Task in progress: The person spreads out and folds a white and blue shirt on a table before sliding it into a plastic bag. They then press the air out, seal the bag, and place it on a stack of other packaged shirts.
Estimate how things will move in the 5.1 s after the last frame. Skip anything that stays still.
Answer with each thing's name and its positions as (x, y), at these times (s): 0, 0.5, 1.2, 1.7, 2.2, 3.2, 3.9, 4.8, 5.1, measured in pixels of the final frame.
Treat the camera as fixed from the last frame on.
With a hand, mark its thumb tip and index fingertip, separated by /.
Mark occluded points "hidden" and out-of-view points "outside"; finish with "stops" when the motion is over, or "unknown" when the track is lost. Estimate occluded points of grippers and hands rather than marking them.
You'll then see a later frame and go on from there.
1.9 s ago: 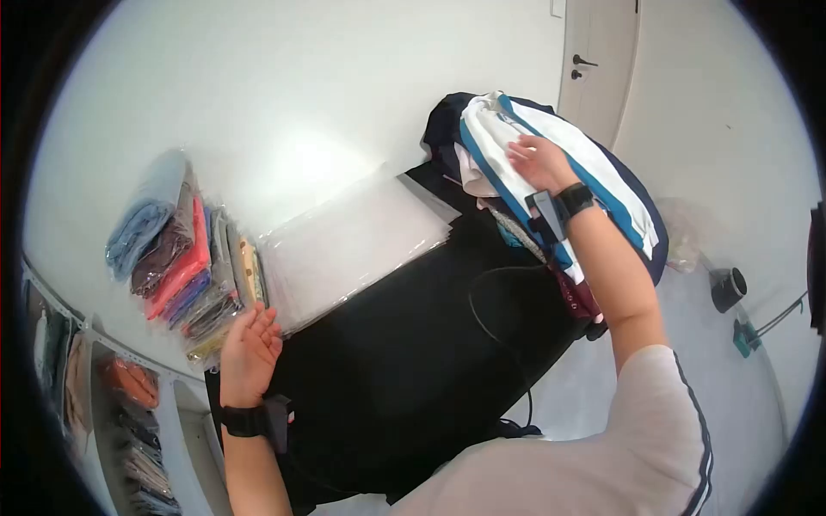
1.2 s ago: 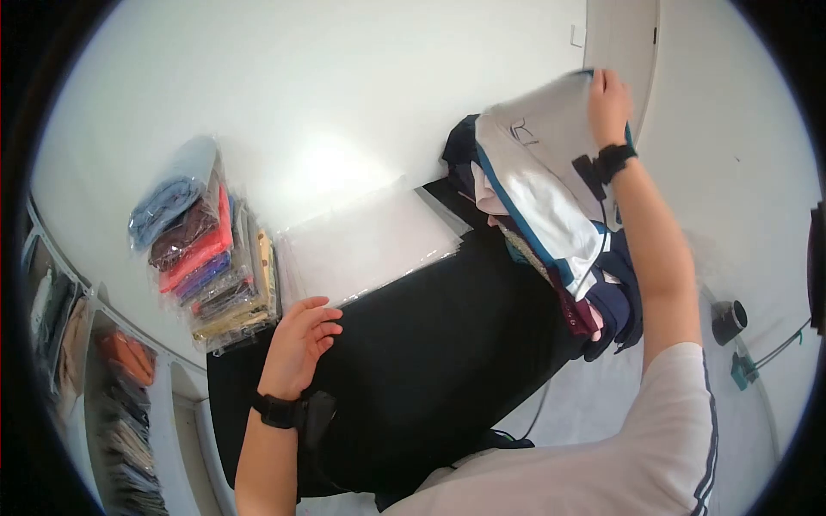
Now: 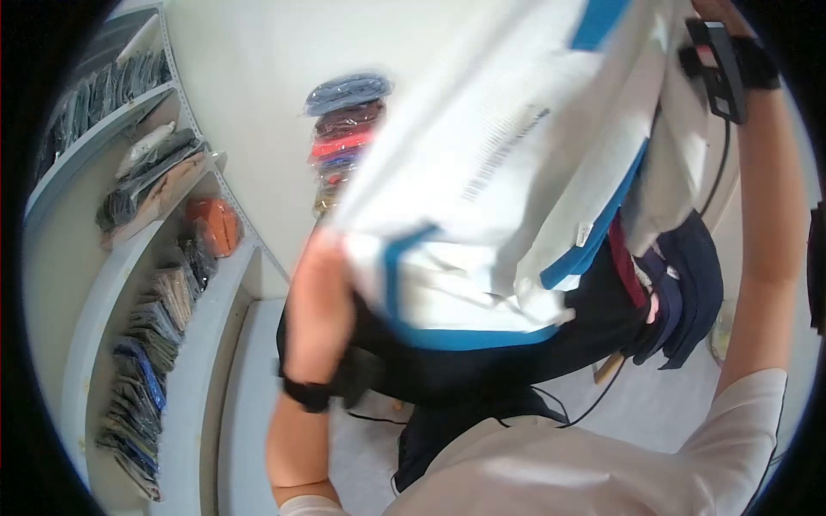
white and blue sweatshirt: (516, 174) (500, 331) (539, 278) (506, 301) (493, 298) (493, 275) (504, 283) (498, 289) (504, 268)
left hand: (337, 249)/(348, 250) (245, 316)/(249, 283) (501, 176)/(504, 173) (445, 241)/(445, 227) (394, 336)/(384, 298) (363, 219)/(368, 219) (443, 282)/(433, 270) (408, 249)/(399, 244) (404, 283)/(402, 275)

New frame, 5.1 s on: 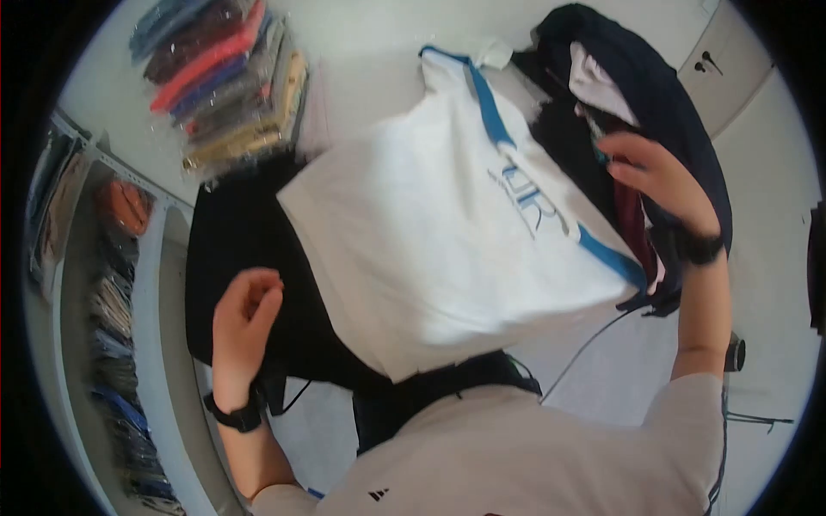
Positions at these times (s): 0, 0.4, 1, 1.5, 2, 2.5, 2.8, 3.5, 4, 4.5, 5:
white and blue sweatshirt: (441, 232) (440, 247) (452, 272) (446, 233) (436, 238) (433, 231) (431, 229) (437, 224) (450, 257) (457, 245) (454, 255)
left hand: (281, 293)/(278, 275) (400, 373)/(400, 357) (283, 382)/(292, 357) (283, 345)/(285, 352) (289, 200)/(285, 200) (277, 180)/(272, 190) (277, 178)/(272, 189) (275, 180)/(269, 187) (296, 303)/(291, 296) (421, 258)/(426, 235) (327, 304)/(330, 272)
right hand: (611, 173)/(599, 151) (614, 268)/(629, 241) (645, 254)/(639, 267) (578, 176)/(580, 171) (512, 99)/(515, 80) (519, 83)/(519, 80) (458, 45)/(460, 42) (498, 6)/(491, 3) (612, 194)/(589, 179) (553, 204)/(556, 196) (582, 186)/(584, 184)

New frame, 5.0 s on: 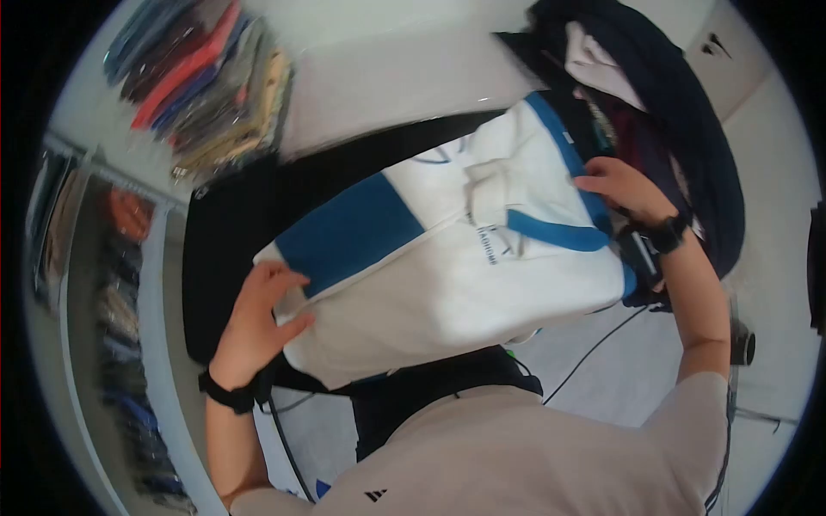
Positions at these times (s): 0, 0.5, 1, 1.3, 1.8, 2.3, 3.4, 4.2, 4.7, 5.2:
white and blue sweatshirt: (439, 258) (456, 252) (446, 258) (445, 253) (446, 249) (438, 258) (484, 251) (427, 258) (427, 260) (438, 258)
left hand: (302, 317)/(302, 285) (260, 269)/(259, 257) (272, 297)/(276, 281) (266, 257)/(265, 236) (267, 241)/(264, 247) (284, 269)/(283, 232) (350, 395)/(344, 358) (257, 253)/(258, 246) (269, 262)/(268, 260) (277, 266)/(275, 250)
right hand: (577, 182)/(580, 178) (604, 182)/(581, 187) (599, 264)/(591, 278) (600, 153)/(596, 142) (571, 130)/(574, 129) (564, 247)/(560, 235) (588, 153)/(570, 142) (568, 123)/(568, 135) (565, 129)/(572, 136) (557, 141)/(559, 125)

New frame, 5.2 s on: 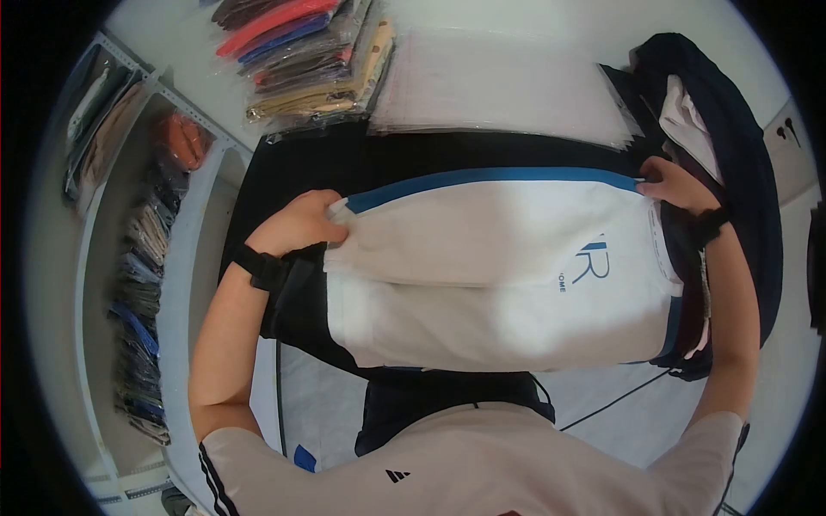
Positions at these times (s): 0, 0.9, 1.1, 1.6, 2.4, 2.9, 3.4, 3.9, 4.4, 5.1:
white and blue sweatshirt: (503, 271) (526, 349) (533, 280) (510, 220) (487, 252) (501, 245) (488, 241) stops
left hand: (344, 236)/(343, 218) (158, 377)/(135, 336) (60, 315)/(46, 201) (327, 139)/(328, 127) (330, 332)/(331, 289) (342, 319)/(335, 307) (331, 300)/(322, 290) (332, 219)/(333, 207) (337, 225)/(328, 228) (340, 311)/(333, 291)

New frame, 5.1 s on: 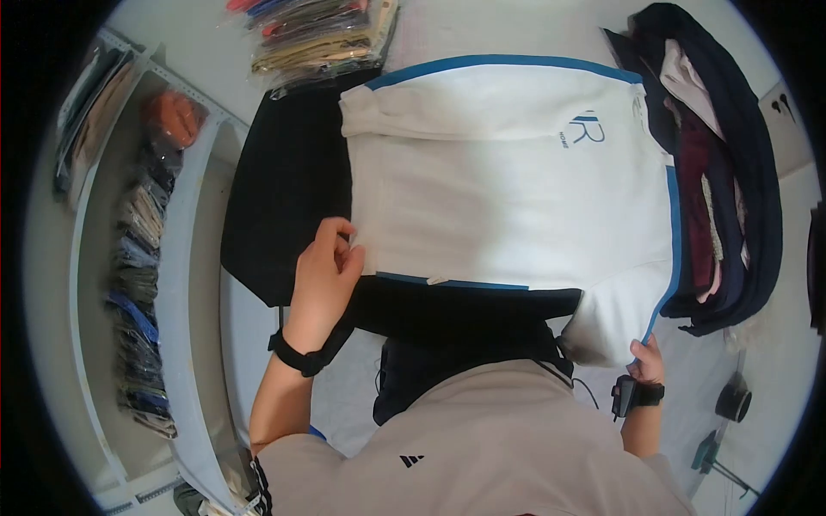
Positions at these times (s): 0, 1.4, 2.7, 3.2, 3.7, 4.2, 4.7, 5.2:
white and blue sweatshirt: (514, 183) (580, 150) (530, 123) (596, 144) (556, 145) (588, 54) hidden hidden
left hand: (361, 253)/(352, 233) (357, 183)/(355, 191) (500, 142)/(512, 116) (488, 108)/(484, 104) (509, 76)/(504, 56) outside unknown
right hand: (632, 345)/(625, 321) (753, 172)/(732, 147) (629, 133)/(631, 121) (719, 332)/(714, 331) (599, 87)/(583, 102) unknown

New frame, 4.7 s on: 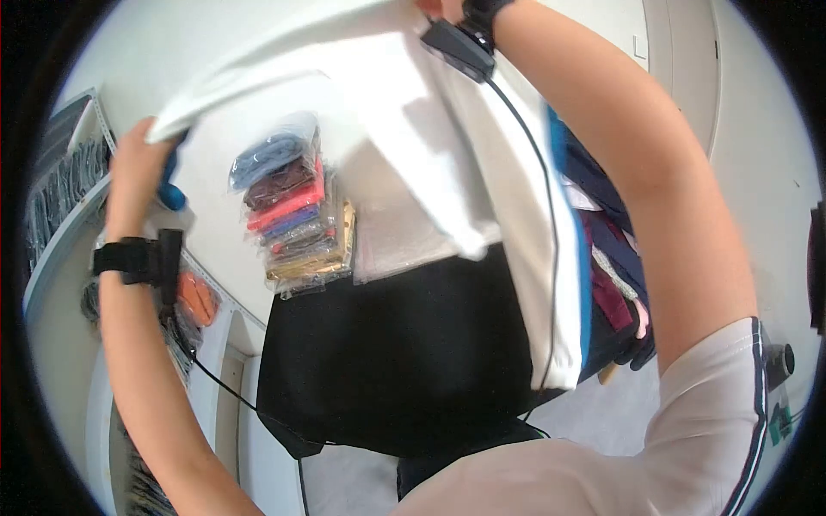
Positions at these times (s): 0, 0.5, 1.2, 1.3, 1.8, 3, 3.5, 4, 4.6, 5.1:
white and blue sweatshirt: (419, 116) (422, 145) (515, 361) (519, 362) (552, 376) (255, 367) (494, 305) (488, 324) (455, 350) (442, 344)
left hand: (170, 137)/(163, 131) (278, 261)/(280, 199) (443, 341)/(444, 310) (462, 334)/(476, 304) (529, 317)/(537, 293) (144, 175)/(136, 160) (437, 175)/(432, 169) (433, 275)/(436, 256) (350, 340)/(348, 320) (362, 323)/(360, 319)
right hand: outside outside (625, 361)/(604, 319) (634, 382)/(616, 338) (659, 408)/(660, 388) (441, 468)/(400, 462) (571, 338)/(561, 318) (582, 310)/(575, 308) (595, 304)/(598, 299) (418, 290)/(404, 280)

